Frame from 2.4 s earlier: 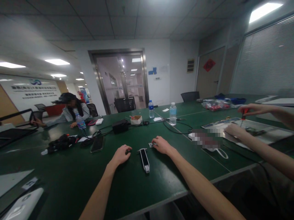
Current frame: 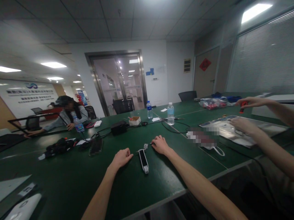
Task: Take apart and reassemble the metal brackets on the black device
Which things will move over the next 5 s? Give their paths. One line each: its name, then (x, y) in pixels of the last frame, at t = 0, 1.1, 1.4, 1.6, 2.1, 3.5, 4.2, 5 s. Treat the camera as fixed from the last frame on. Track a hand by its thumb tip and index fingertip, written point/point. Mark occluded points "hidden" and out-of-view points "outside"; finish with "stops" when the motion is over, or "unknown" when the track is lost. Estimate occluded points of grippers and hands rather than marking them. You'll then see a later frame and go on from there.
left hand: (132, 155)/(129, 157) (138, 155)/(135, 157) (137, 158)/(136, 157) (133, 158)/(134, 158) (135, 159)/(136, 159) (132, 154)/(132, 155) (130, 153)/(130, 153) (130, 152)/(131, 152)
right hand: (153, 145)/(152, 144) (149, 153)/(149, 151) (149, 151)/(149, 150) (149, 150)/(149, 150) (149, 150)/(148, 150) (155, 145)/(156, 145) (155, 146)/(155, 144) (158, 143)/(157, 142)

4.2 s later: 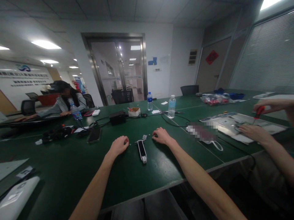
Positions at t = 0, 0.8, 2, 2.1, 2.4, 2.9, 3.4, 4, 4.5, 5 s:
left hand: (128, 142)/(128, 143) (128, 142)/(129, 142) (129, 142)/(131, 142) (129, 142)/(131, 142) (131, 140)/(133, 139) (138, 142)/(139, 141) (136, 142)/(136, 141) stops
right hand: (153, 137)/(154, 136) (157, 135)/(156, 133) (154, 137)/(153, 139) (154, 137)/(153, 139) (152, 135)/(150, 133) (140, 139)/(139, 139) (140, 140)/(139, 139) (145, 141)/(143, 141) stops

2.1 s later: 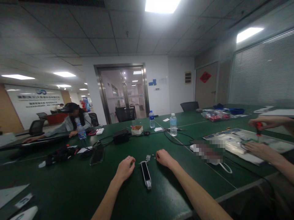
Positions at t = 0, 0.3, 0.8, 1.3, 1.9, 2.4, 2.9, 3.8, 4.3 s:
left hand: (133, 162)/(135, 163) (135, 160)/(137, 159) (142, 163)/(143, 161) (141, 163)/(140, 162) (138, 165)/(138, 164) (138, 164)/(139, 164) stops
right hand: (158, 157)/(157, 160) (156, 155)/(154, 153) (144, 160)/(143, 159) (145, 160)/(143, 159) (149, 162)/(147, 162) (150, 162)/(146, 162) (149, 163)/(146, 164) (164, 162)/(162, 162) (161, 161)/(160, 162)

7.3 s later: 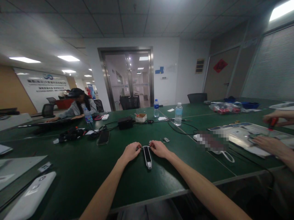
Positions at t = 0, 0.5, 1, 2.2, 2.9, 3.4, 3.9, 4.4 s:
right hand: (152, 148)/(150, 147) (152, 149)/(150, 147) (153, 150)/(151, 148) (164, 142)/(162, 141) (157, 144)/(158, 145) (157, 145)/(156, 144) (151, 147)/(151, 147) (152, 147)/(151, 147)

